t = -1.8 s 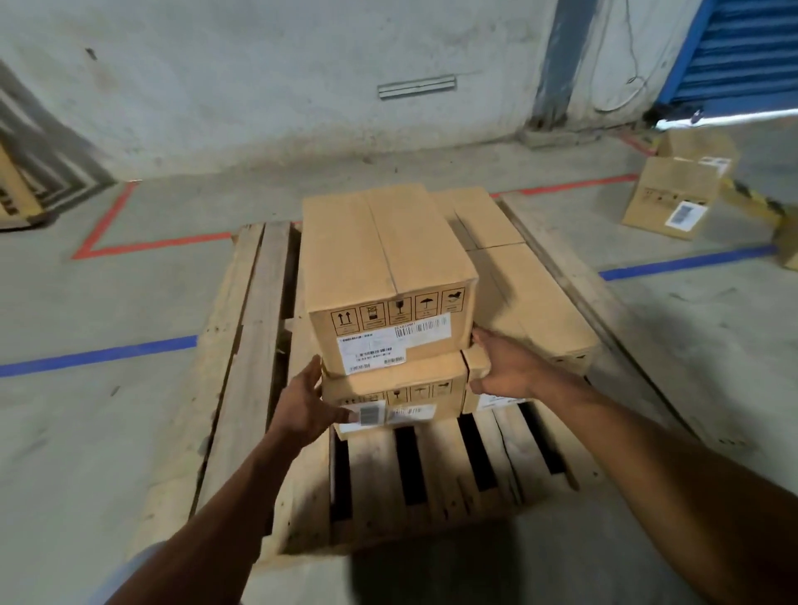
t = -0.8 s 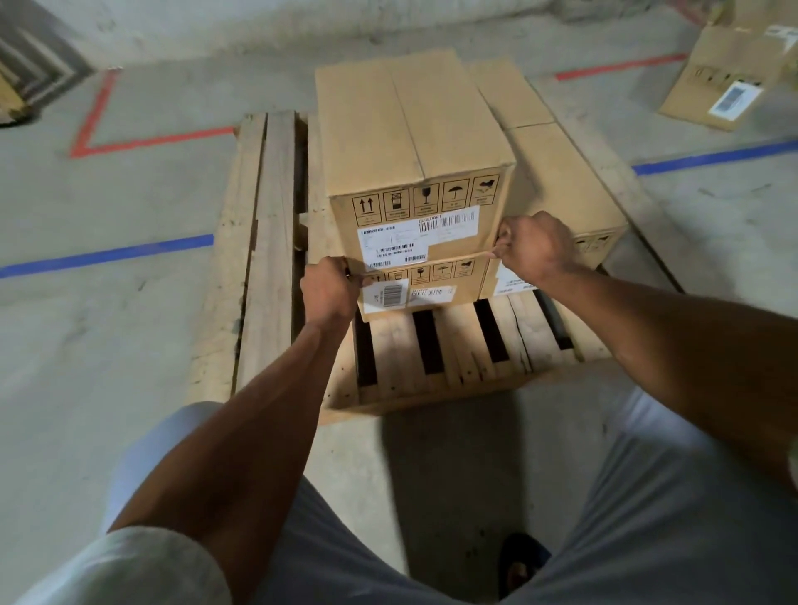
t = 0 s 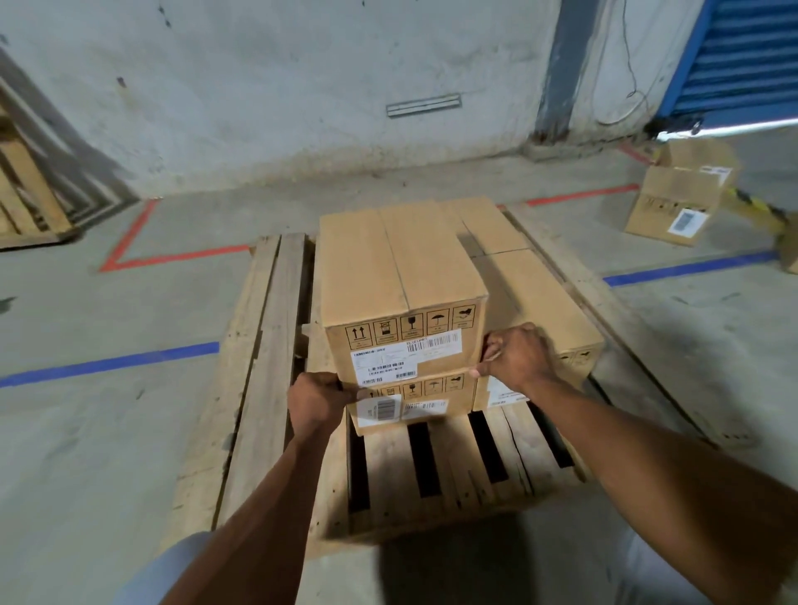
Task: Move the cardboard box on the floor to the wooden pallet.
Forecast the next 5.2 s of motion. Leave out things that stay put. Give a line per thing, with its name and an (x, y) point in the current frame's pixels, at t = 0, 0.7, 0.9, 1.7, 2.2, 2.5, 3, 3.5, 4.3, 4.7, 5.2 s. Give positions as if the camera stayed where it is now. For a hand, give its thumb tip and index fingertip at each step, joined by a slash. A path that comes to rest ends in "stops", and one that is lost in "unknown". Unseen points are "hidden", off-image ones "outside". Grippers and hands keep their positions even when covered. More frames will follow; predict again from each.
brown cardboard box: (399, 289) (402, 293) (401, 291) (403, 290) (398, 272) (398, 272) (398, 272) (398, 272) hidden hidden hidden
left hand: (360, 391)/(354, 382) (361, 393)/(355, 387) (360, 393)/(350, 390) (370, 405)/(352, 377) (356, 421)/(328, 400) (380, 430)/(351, 431) unknown
right hand: (469, 378)/(483, 358) (470, 375)/(483, 362) (469, 375)/(483, 364) (483, 384)/(485, 363) (526, 355)/(514, 359) (514, 372)/(510, 369) unknown

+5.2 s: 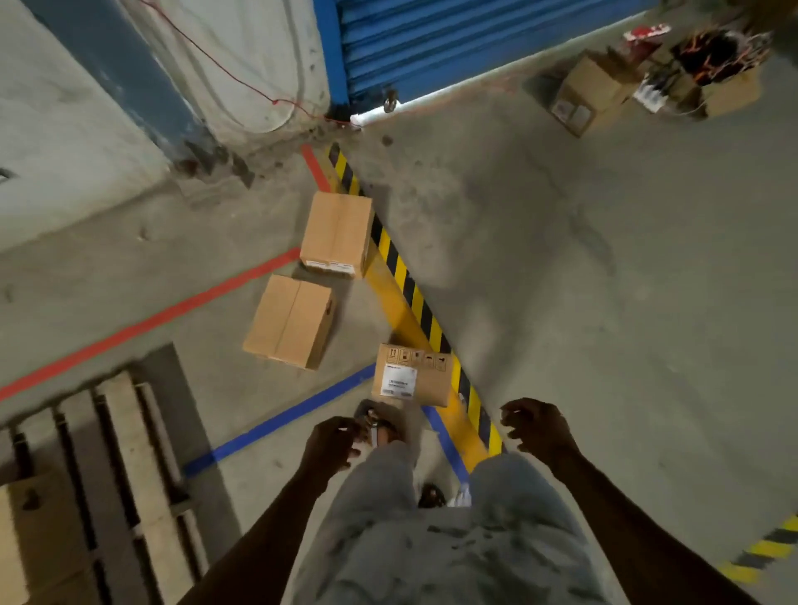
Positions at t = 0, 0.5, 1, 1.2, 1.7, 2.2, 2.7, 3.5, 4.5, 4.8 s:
brown cardboard box: (413, 375) (413, 375) (400, 388) (376, 383) (379, 378) (382, 372) (370, 351) (368, 379) (383, 386) (379, 403)
left hand: (357, 423)/(361, 428) (387, 361)/(382, 363) (360, 365)/(353, 382) (324, 371)/(331, 385) (322, 398)/(339, 409) (343, 407)/(354, 405) (329, 368)/(336, 381) (326, 385)/(319, 398) (338, 364)/(354, 381) (336, 385)/(346, 402)
right hand: (507, 424)/(502, 427) (465, 354)/(466, 357) (439, 357)/(444, 363) (415, 347)/(419, 356) (402, 341)/(410, 348) (399, 343)/(394, 333) (400, 341)/(395, 322) (376, 321)/(382, 337) (399, 354)/(397, 355) (409, 347)/(412, 350)

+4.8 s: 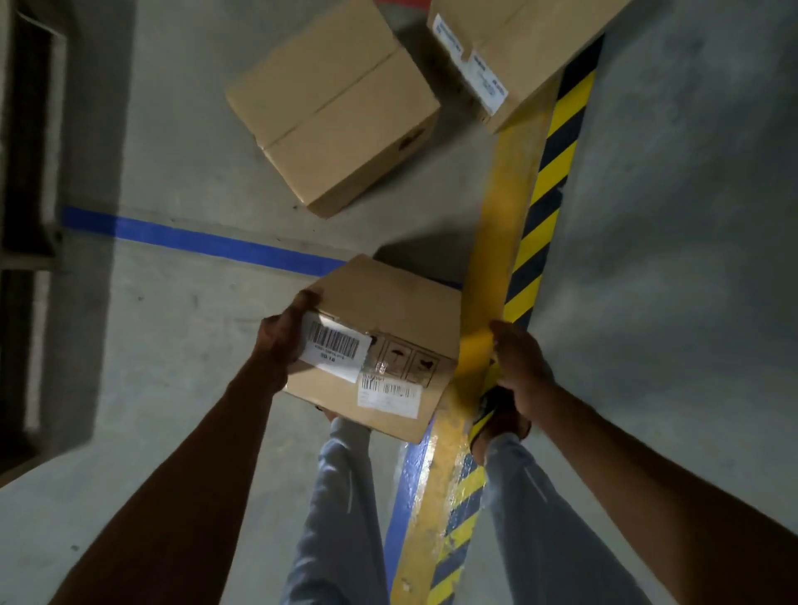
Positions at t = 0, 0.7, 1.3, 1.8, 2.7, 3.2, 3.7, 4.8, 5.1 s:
brown cardboard box: (374, 347) (378, 365) hidden hidden hidden outside outside outside outside
left hand: (323, 292)/(323, 325) (232, 325)/(263, 341) unknown
right hand: (493, 323)/(488, 325) (511, 284)/(487, 319) unknown

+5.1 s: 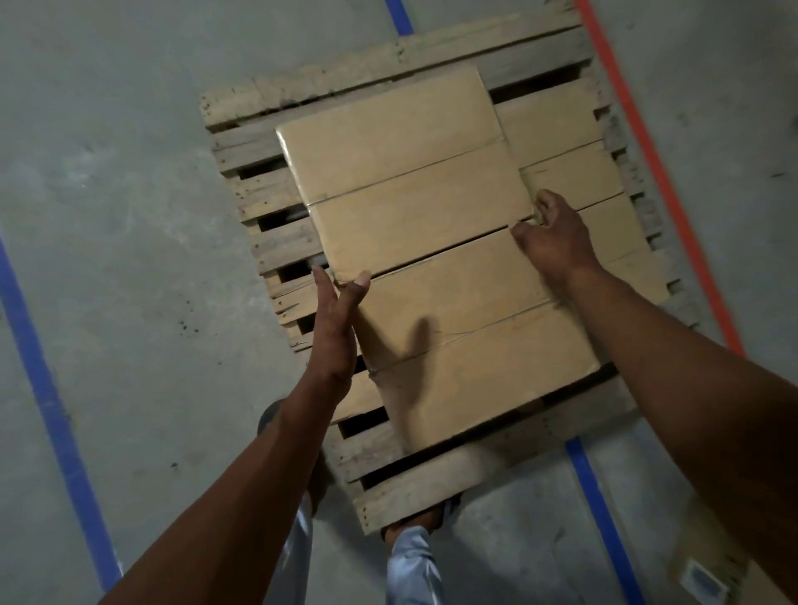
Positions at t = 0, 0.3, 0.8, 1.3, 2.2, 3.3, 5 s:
left hand: (369, 281)/(343, 255) (342, 257)/(336, 258) (316, 272)/(342, 260) (337, 370)/(368, 354) (296, 321)/(335, 313) (285, 304)/(344, 298) (291, 273)/(337, 271)
right hand: (504, 228)/(533, 201) (501, 230)/(525, 204) (514, 231)/(552, 202) (459, 403)/(469, 413) (517, 290)/(579, 295) (505, 219)/(538, 234) (489, 211)/(553, 206)

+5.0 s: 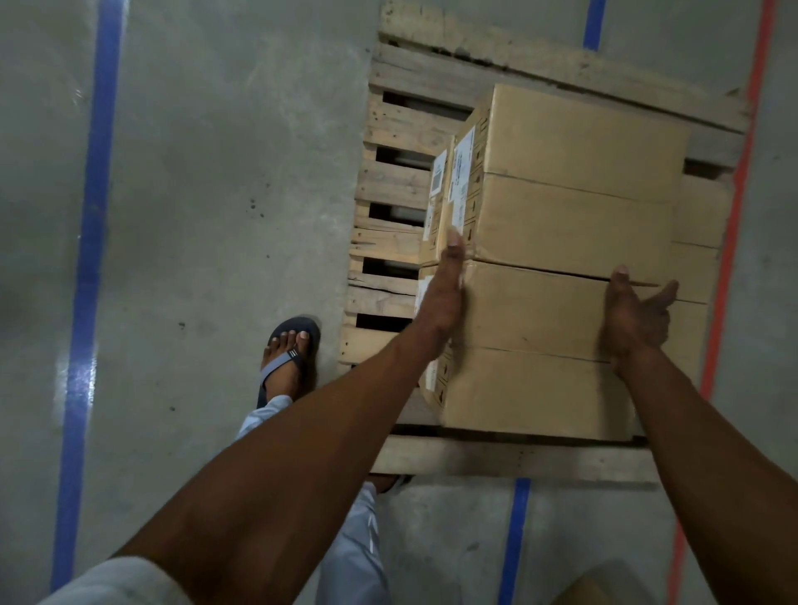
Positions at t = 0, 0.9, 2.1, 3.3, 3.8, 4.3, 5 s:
brown cardboard box: (592, 590) (592, 590) (592, 590) (592, 590) (592, 590) (592, 590) outside
left hand: (457, 230)/(474, 245) (346, 380)/(335, 387) unknown
right hand: (624, 265)/(672, 289) (422, 514)/(422, 512) outside outside outside outside outside

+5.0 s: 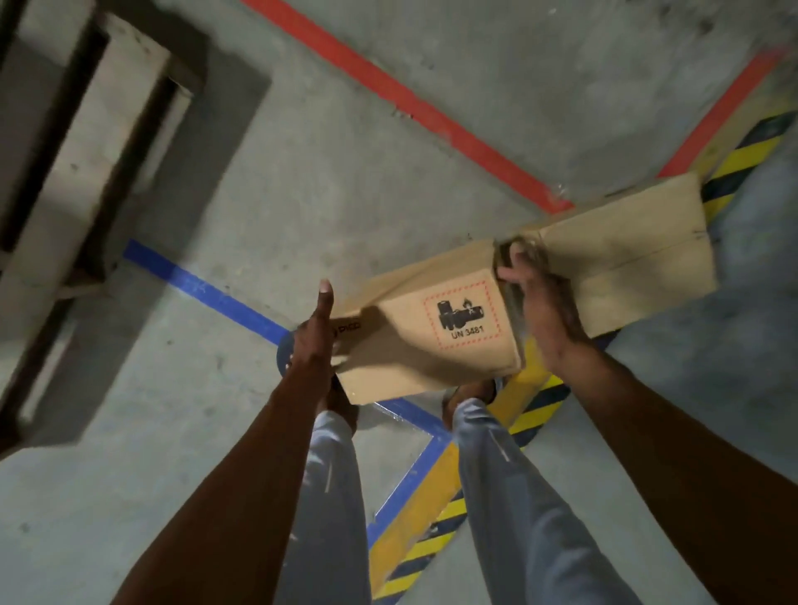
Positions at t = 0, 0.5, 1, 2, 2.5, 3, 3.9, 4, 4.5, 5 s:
brown cardboard box: (421, 322) (384, 332) (337, 347) hidden outside outside outside outside outside outside
left hand: (321, 277)/(337, 309) (296, 335)/(298, 348) (70, 347)/(117, 383) unknown
right hand: (513, 254)/(492, 266) (417, 290)/(448, 277) (450, 191)/(452, 236) unknown

